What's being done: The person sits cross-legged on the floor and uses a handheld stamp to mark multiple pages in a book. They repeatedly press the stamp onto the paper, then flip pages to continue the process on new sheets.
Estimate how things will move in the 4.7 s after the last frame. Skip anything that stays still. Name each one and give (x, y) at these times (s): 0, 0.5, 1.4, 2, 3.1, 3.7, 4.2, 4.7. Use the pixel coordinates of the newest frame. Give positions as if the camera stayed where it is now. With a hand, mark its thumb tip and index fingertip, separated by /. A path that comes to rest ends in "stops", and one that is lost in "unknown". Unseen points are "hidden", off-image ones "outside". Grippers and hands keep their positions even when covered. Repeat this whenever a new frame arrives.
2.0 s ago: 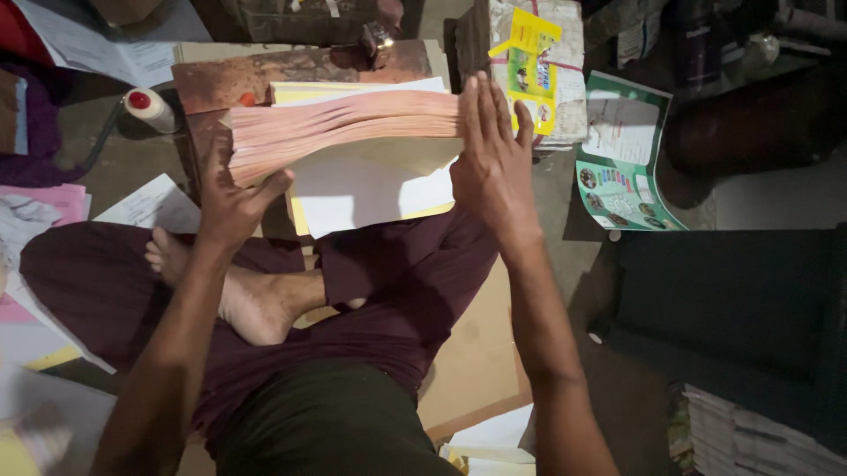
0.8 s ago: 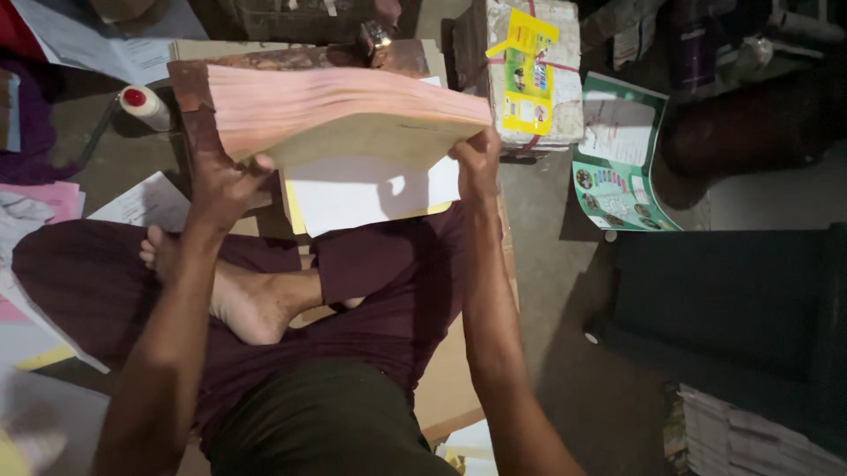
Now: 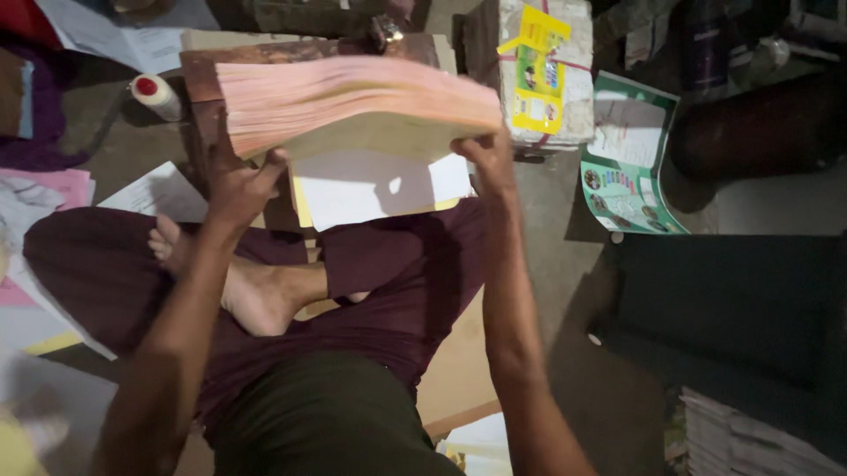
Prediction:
stack of yellow-faced forms with pink edges: (357, 111) (344, 109) (385, 101) (258, 217) (135, 286) stops
white printed form sheets: (377, 188) (377, 188) (377, 188) (377, 188) (352, 164) (357, 158) stops
thick stack of yellow and pink forms: (302, 205) (302, 205) (302, 205) (302, 205) (302, 205) (302, 205) (302, 205) (353, 149)
left hand: (285, 151)/(242, 101) (282, 152)/(256, 110) (335, 109)/(300, 57) (209, 227)/(181, 194) (331, 248)/(337, 225) (290, 123)/(254, 91) (299, 172)/(247, 158) (303, 184)/(249, 179)
right hand: (455, 139)/(464, 93) (370, 127)/(377, 65) (433, 131)/(441, 108) (346, 236)/(349, 209) (490, 170)/(497, 158) (449, 167)/(462, 149) (437, 161)/(450, 147) (422, 159)/(428, 155)

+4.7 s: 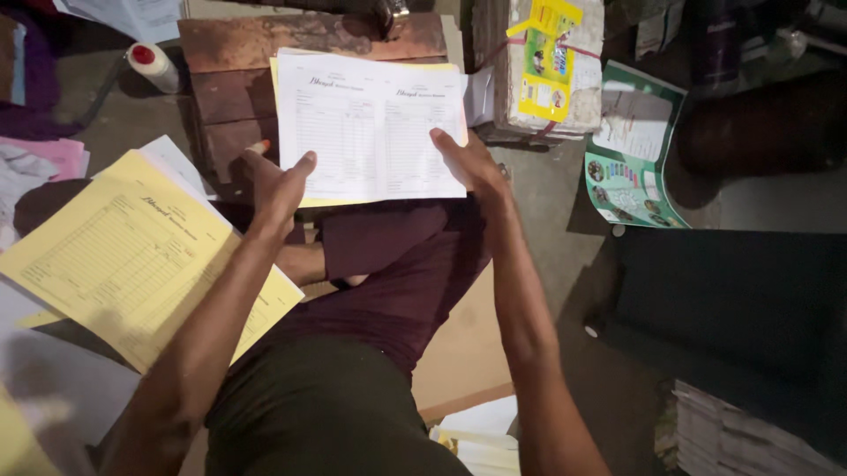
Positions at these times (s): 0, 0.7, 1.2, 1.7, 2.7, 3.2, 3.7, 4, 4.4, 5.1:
white printed form sheets: (373, 128) (375, 145) (377, 138) (371, 119) (370, 133) (414, 134) (362, 128) (385, 138) (354, 144) (348, 98)
thick stack of yellow and pink forms: (368, 119) (370, 130) (383, 48) (352, 46) (339, 63) (355, 70) (337, 66) (340, 61) (342, 125) (356, 50)
left hand: (312, 156)/(256, 149) (320, 147)/(264, 111) (293, 131)/(280, 80) (289, 128)/(230, 51) (301, 114)/(245, 38) (304, 118)/(247, 38) (288, 110)/(247, 55) (292, 101)/(263, 53) (307, 146)/(242, 89) (306, 123)/(290, 79)
right hand: (435, 135)/(440, 131) (415, 149)/(431, 138) (440, 141)/(448, 111) (441, 121)/(449, 78) (445, 130)/(480, 49) (343, 112)/(288, 23) (376, 122)/(394, 9) (382, 110)/(392, 16) (411, 141)/(416, 109) (405, 121)/(417, 90)

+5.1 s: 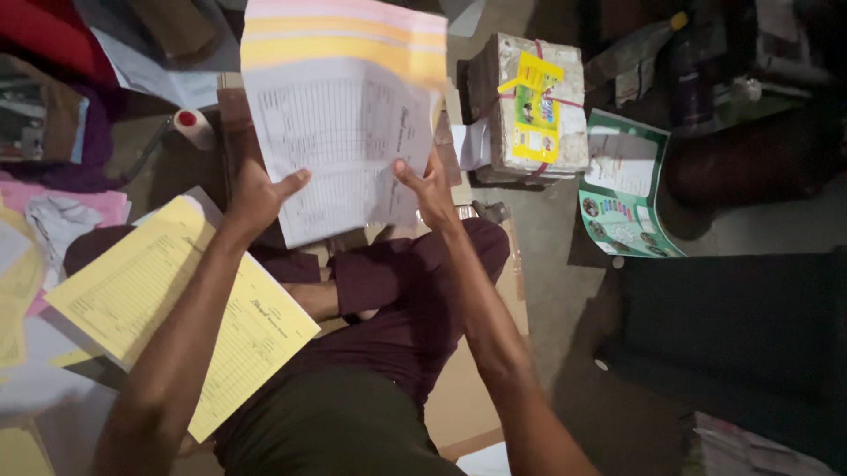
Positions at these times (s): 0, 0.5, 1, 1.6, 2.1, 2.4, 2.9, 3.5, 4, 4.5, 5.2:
white printed form sheets: (344, 152) (341, 166) (339, 162) (327, 179) (109, 377) (126, 350) (114, 348) (128, 347) (138, 347) (136, 355) (115, 341)
thick stack of yellow and pink forms: (344, 112) (354, 124) (354, 115) (329, 170) (119, 362) (132, 338) (120, 340) (133, 341) (142, 342) (140, 350) (120, 334)
left hand: (307, 174)/(293, 137) (301, 150)/(264, 102) (309, 156)/(255, 105) (256, 172)/(206, 138) (15, 382)/(7, 365) (39, 360)/(28, 341) (39, 355)/(31, 332) (34, 361)/(26, 343) (30, 344)/(54, 319) (32, 373)/(37, 339) (19, 351)/(25, 322)
right hand: (396, 170)/(407, 143) (413, 174)/(405, 162) (399, 171)/(401, 156) (403, 191)/(407, 168) (182, 345)/(219, 297) (179, 334)/(213, 281) (204, 331)/(222, 275) (284, 358)/(273, 332) (290, 346)/(284, 334) (294, 346)/(282, 332) (253, 349)/(267, 317)

